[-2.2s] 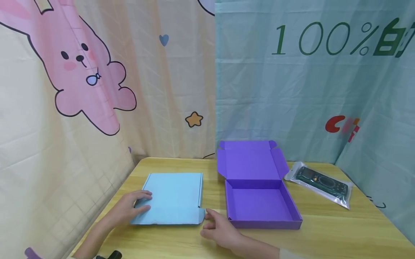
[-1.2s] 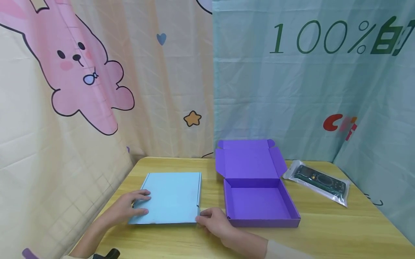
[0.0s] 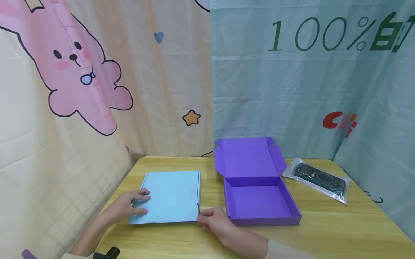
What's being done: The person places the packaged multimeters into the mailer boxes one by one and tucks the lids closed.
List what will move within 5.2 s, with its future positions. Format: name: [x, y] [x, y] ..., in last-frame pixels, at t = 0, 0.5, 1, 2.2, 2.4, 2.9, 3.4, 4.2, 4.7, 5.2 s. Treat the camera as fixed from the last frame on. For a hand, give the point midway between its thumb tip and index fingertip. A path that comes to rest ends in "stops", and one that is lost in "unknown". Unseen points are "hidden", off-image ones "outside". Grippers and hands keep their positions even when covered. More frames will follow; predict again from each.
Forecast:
light blue mailer box: [169, 196] [169, 197] [169, 197] [169, 197] [169, 196] [169, 195] [171, 193] [169, 179] stops
left hand: [147, 207] [147, 207] [147, 208] [145, 210] [145, 209] [145, 209] [145, 207] [145, 189] stops
right hand: [195, 219] [192, 210] [192, 210] [189, 209] [189, 208] [188, 208] [188, 207] [183, 191] [181, 188] [182, 188]

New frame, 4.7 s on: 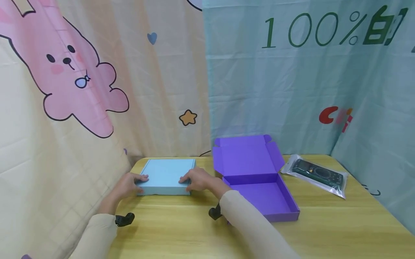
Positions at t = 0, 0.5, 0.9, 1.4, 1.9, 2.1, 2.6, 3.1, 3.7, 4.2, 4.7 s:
left hand: [143, 187] [143, 188] [146, 184] [151, 161] [159, 152] [163, 149] [176, 149] [191, 155] [203, 168] [214, 179] [220, 189]
right hand: [180, 188] [180, 188] [183, 180] [191, 167] [205, 159] [212, 156] [230, 152] [256, 148] [282, 149] [305, 155] [318, 163]

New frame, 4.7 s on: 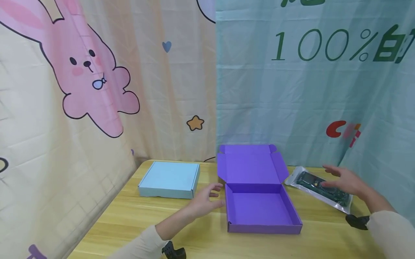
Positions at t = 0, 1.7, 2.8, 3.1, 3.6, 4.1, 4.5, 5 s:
multimeter in plastic bag: [320, 187] hidden [323, 178] [322, 174] [316, 171] [300, 173] [282, 178] [271, 188]
left hand: [223, 196] [228, 210] stops

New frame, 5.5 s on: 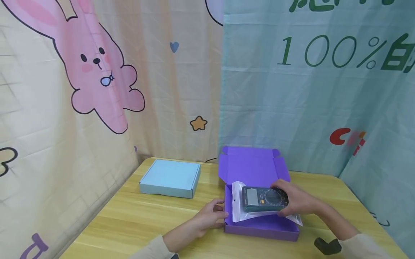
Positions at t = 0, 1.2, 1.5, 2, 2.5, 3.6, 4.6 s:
multimeter in plastic bag: [263, 201] [256, 211] stops
left hand: [226, 210] [226, 211] [226, 211] [225, 206] [218, 181] [224, 162] [230, 167]
right hand: [272, 204] [262, 215] [261, 214] [264, 201] [274, 184] [286, 169] [280, 169]

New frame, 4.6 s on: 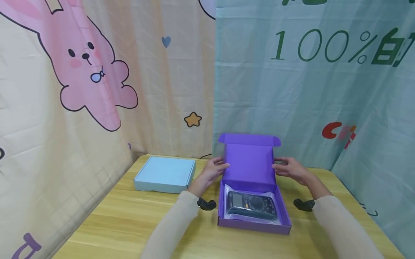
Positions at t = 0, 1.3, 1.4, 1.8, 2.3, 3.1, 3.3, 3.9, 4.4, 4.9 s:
purple mailer box: [250, 187] [252, 186] [252, 186] [252, 187] [252, 188] [255, 194] [255, 196] [255, 197] [255, 200] [255, 201]
left hand: [225, 162] [225, 165] [225, 165] [225, 168] [225, 171] [224, 180] [223, 181] [221, 181] [216, 168] [219, 173]
right hand: [273, 163] [277, 164] [277, 165] [278, 168] [278, 172] [279, 183] [279, 187] [282, 185] [300, 177] [294, 183]

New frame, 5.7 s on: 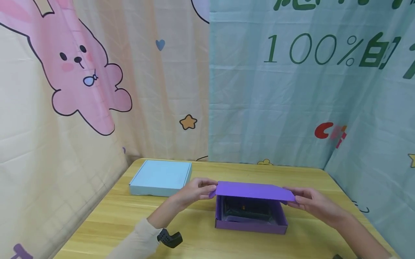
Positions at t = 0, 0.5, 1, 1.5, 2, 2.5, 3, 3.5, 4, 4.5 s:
purple mailer box: [251, 204] [251, 205] [250, 206] [250, 209] stops
left hand: [215, 187] [216, 195] [215, 202] [217, 206] [217, 210] [216, 212] [214, 215] [212, 225] [214, 229] [215, 229]
right hand: [287, 193] [287, 201] [286, 206] [283, 209] [282, 214] [278, 216] [262, 221] stops

